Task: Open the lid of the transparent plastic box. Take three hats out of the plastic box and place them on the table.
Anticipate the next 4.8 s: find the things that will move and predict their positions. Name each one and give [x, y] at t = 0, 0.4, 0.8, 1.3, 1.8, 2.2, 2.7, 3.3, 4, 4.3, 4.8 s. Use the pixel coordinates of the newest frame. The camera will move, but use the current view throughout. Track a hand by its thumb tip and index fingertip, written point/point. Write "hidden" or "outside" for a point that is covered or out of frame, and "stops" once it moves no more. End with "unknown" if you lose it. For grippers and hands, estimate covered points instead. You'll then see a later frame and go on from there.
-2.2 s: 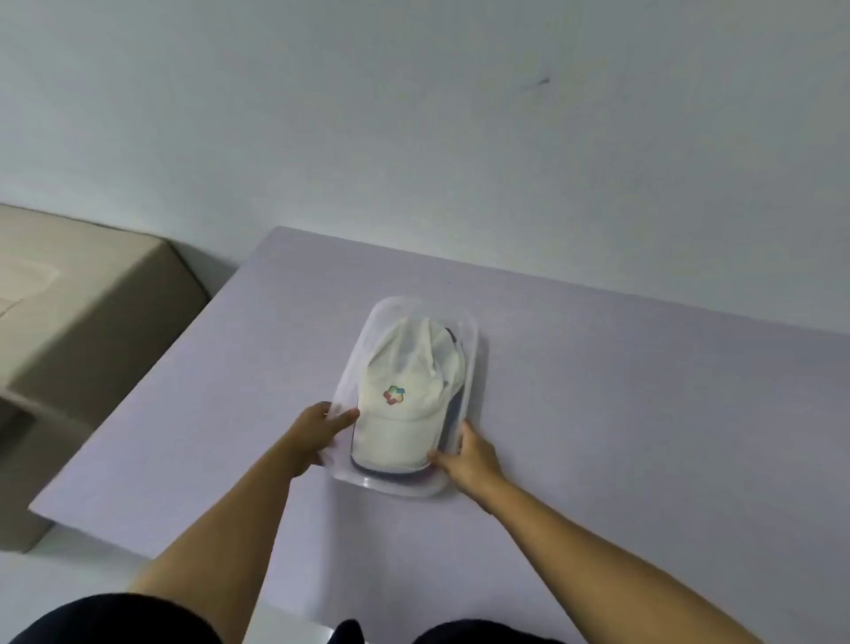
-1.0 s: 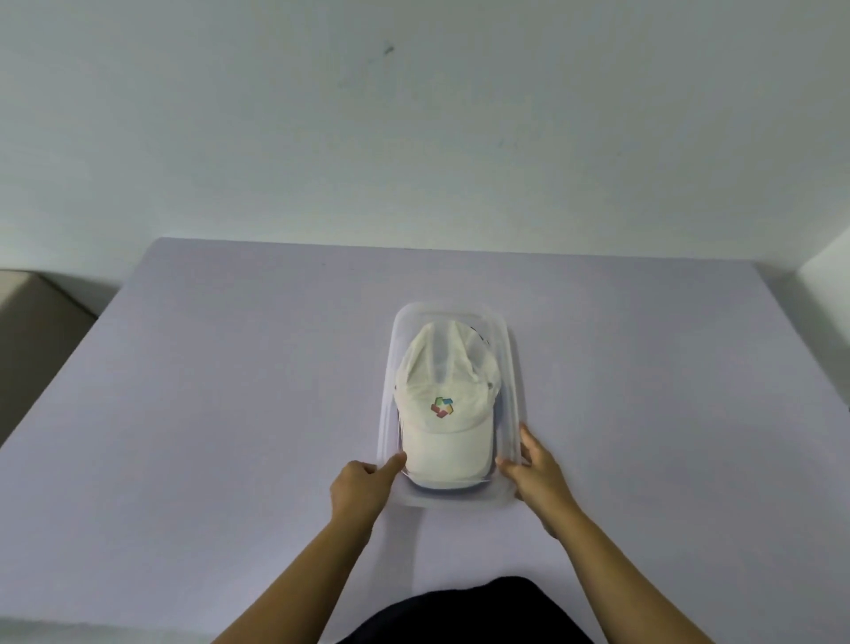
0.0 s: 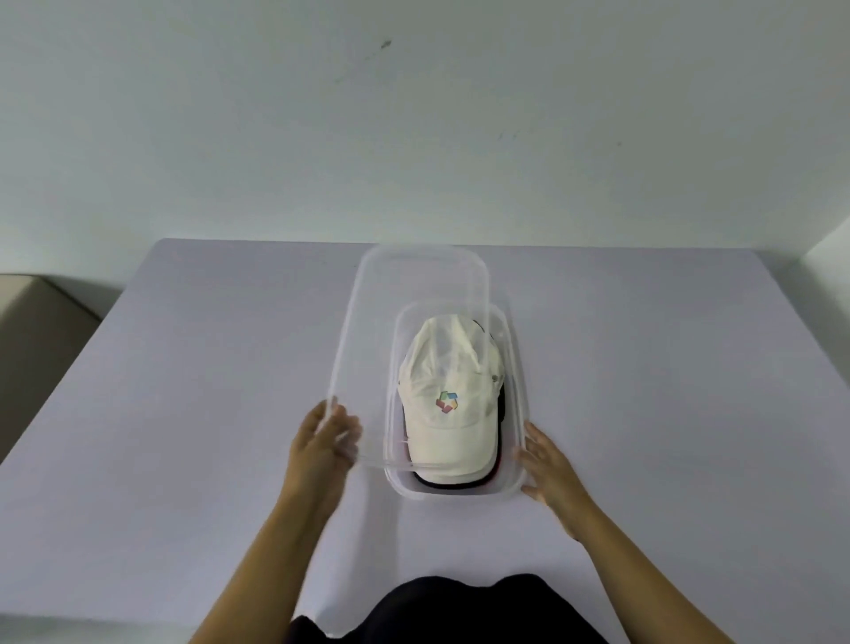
transparent plastic lid: [409, 356] [307, 382] [334, 402] stops
white cap with colorful logo: [450, 398] [450, 398] [450, 398] [450, 398] [450, 398] [450, 396] [470, 337] [574, 335] [571, 299] stops
black cap with maroon brim: hidden hidden hidden hidden hidden hidden [445, 422] [445, 422] [445, 422] [445, 410] [465, 360]
left hand: [341, 409]/[341, 404] [237, 429]/[237, 420] [289, 450]/[266, 425] [306, 428]/[277, 398] [398, 415]/[380, 383] [398, 409]/[381, 386] [394, 419]/[383, 384] [395, 414]/[383, 384] stops
right hand: [512, 448]/[522, 423] [507, 471]/[524, 421] [506, 471]/[523, 418] [499, 465]/[515, 401] [489, 461]/[440, 406] [486, 471]/[444, 407] [528, 394]/[510, 334] [604, 398]/[580, 356] [475, 434]/[449, 392] [478, 478]/[439, 400] [524, 407]/[495, 360]

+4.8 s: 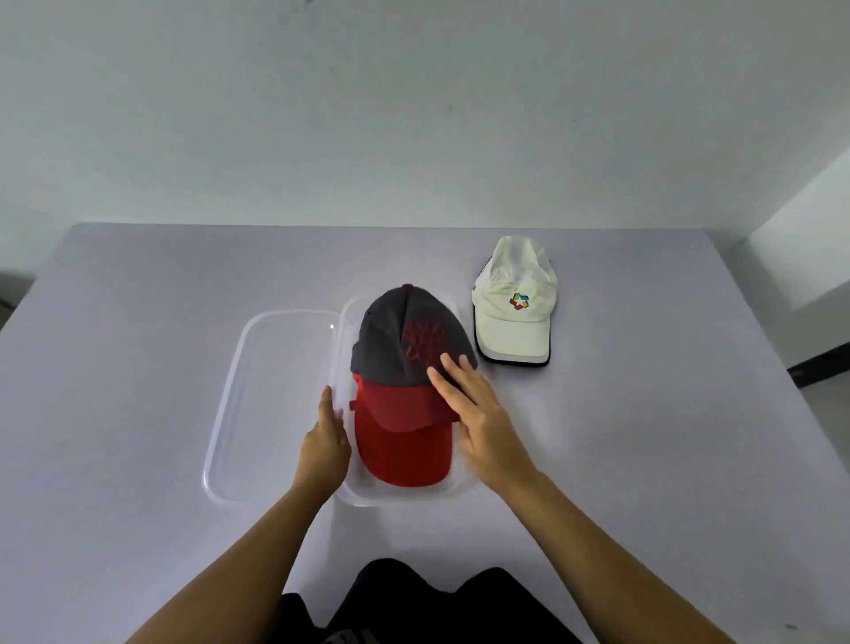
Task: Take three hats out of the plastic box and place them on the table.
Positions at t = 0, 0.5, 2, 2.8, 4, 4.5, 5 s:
black cap with maroon brim: [412, 356] [569, 416] [544, 416] [544, 416] [544, 416] [544, 416] [537, 417]
red cap with black patch: [402, 449] [402, 449] [364, 404] [398, 398] [790, 409] [783, 412] [783, 412]
left hand: [340, 413]/[325, 385] [340, 416]/[327, 388] [332, 430]/[322, 389] [370, 338]/[403, 351] [664, 446]/[628, 410] [608, 454]/[609, 414] [545, 498]/[525, 437]
right hand: [469, 407]/[438, 359] [608, 505]/[584, 448] [431, 437]/[410, 380] [486, 468]/[480, 388] [693, 440]/[703, 417] [686, 444]/[682, 418] [579, 486]/[586, 443]

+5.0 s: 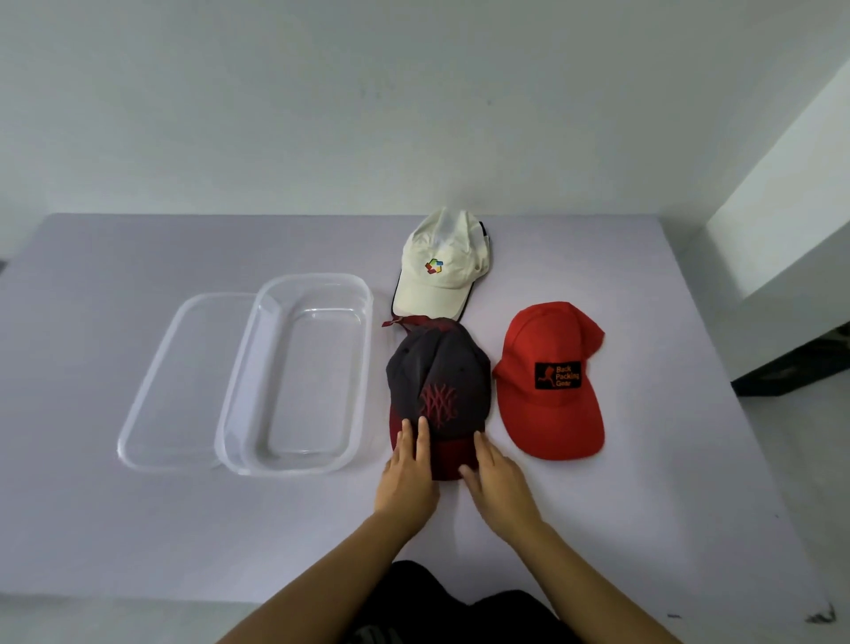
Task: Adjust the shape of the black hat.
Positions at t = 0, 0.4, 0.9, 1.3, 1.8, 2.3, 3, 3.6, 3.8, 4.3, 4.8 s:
black cap with maroon brim: [437, 397] [448, 388] [445, 358] [454, 355] [446, 351] [447, 329] [464, 331] [465, 330] [477, 342] [453, 383] [464, 425]
left hand: [432, 475]/[418, 415] [433, 459]/[447, 408] [432, 410]/[442, 376] [454, 395]/[455, 358] [429, 382]/[438, 346] [408, 395]/[456, 339] [430, 384]/[439, 321] [447, 391]/[446, 325] [379, 406]/[409, 302] [405, 286]/[442, 303] [456, 311]/[484, 309]
right hand: [463, 464]/[480, 423] [471, 462]/[503, 412] [492, 412]/[501, 362] [498, 389]/[504, 333] [475, 369]/[476, 325] [479, 387]/[506, 310] [493, 383]/[530, 314] [466, 376]/[521, 298] [491, 390]/[526, 317] [494, 426]/[488, 367] [515, 339]/[482, 334]

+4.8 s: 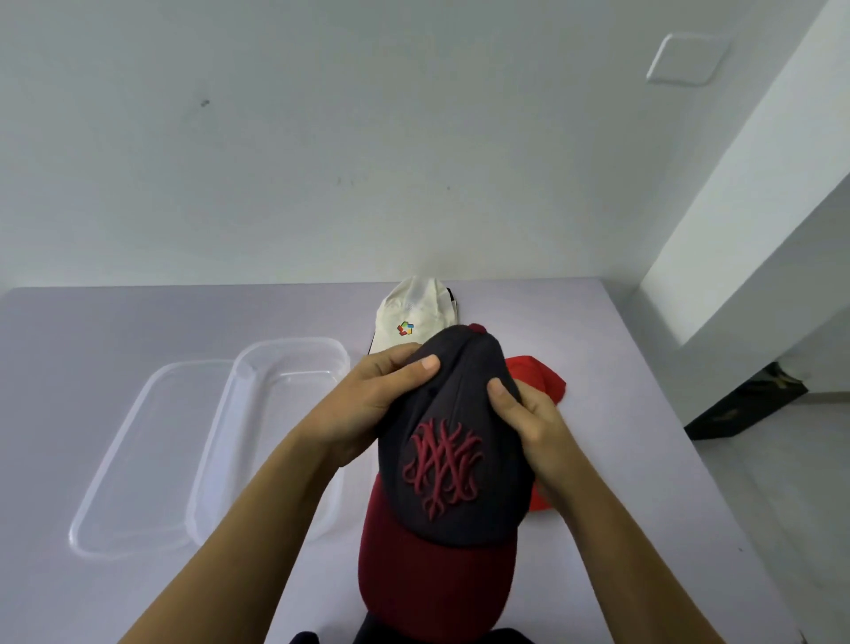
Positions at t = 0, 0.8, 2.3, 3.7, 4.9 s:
black cap with maroon brim: [448, 471] [441, 456] [445, 482] [450, 505] [433, 509]
left hand: [435, 365]/[459, 362] [419, 335]/[414, 379] [396, 346]/[398, 384] [437, 352]/[428, 389] [421, 452]/[443, 440]
right hand: [488, 387]/[459, 384] [487, 361]/[476, 392] [477, 384]/[451, 366] [487, 390]/[449, 378] [482, 396]/[443, 398]

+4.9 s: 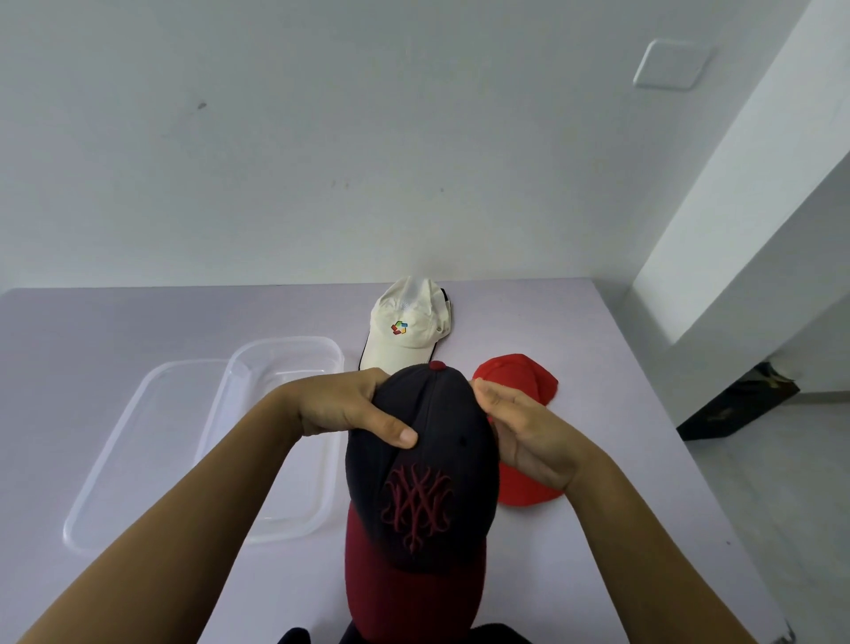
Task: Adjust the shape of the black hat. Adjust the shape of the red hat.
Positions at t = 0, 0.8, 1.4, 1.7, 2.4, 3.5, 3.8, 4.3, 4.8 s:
black cap with maroon brim: [420, 497] [415, 470] [409, 444] [406, 434] [403, 431] [419, 430] stops
red cap with black patch: [521, 405] [521, 405] [521, 405] [521, 405] [521, 405] [509, 420] [524, 408] [525, 367] [522, 346]
left hand: [410, 443]/[431, 431] [398, 438]/[420, 420] [404, 435]/[410, 431] [408, 431]/[410, 426] [381, 393]/[379, 411] [494, 485]/[484, 441] [496, 457]/[485, 413] [503, 426]/[487, 359] [514, 416]/[465, 322]
right hand: [469, 388]/[432, 391] [461, 394]/[440, 415] [455, 417]/[458, 439] [452, 417]/[444, 426] [432, 398]/[428, 412] [526, 496]/[538, 439] [542, 485]/[540, 433] [543, 427]/[559, 360] [538, 404]/[570, 340]

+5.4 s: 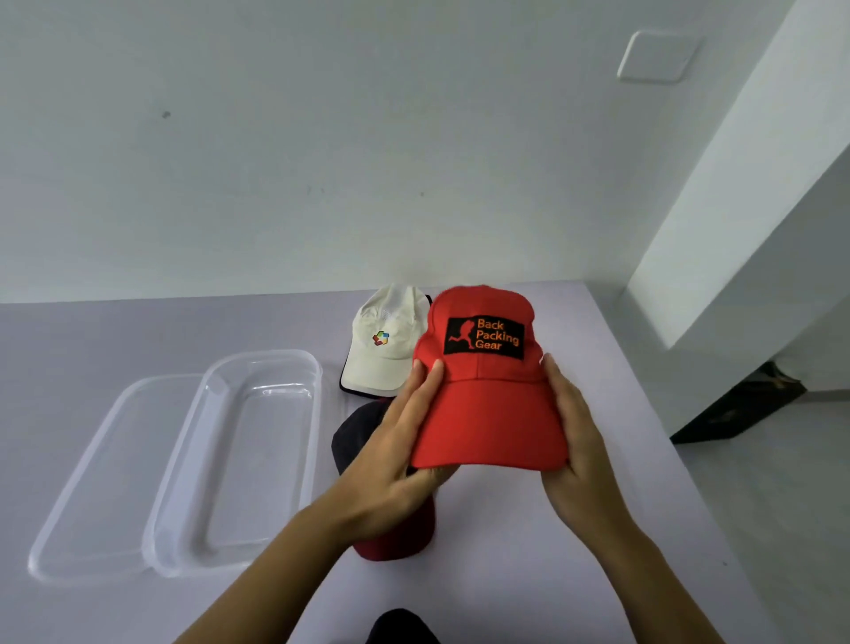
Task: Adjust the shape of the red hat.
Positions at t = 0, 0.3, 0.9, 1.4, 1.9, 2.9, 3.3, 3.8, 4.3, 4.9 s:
red cap with black patch: [485, 370] [477, 371] [461, 391] [472, 409] [475, 419] [465, 490] [461, 486] [473, 499] [470, 520] [437, 490]
left hand: [458, 454]/[437, 354] [432, 421]/[415, 336] [425, 437]/[421, 371] [456, 474]/[445, 383] [388, 434]/[390, 358] [454, 385]/[460, 397] [422, 362]/[399, 411] [432, 382]/[406, 426] [457, 415]/[453, 436] [426, 411]/[445, 380]
right hand: [525, 422]/[543, 350] [515, 433]/[549, 349] [497, 464]/[522, 362] [457, 479]/[487, 407] [499, 481]/[492, 418] [509, 419]/[468, 407] [496, 419]/[476, 420] [515, 389]/[543, 439] [516, 387]/[492, 422] [511, 406]/[488, 443]

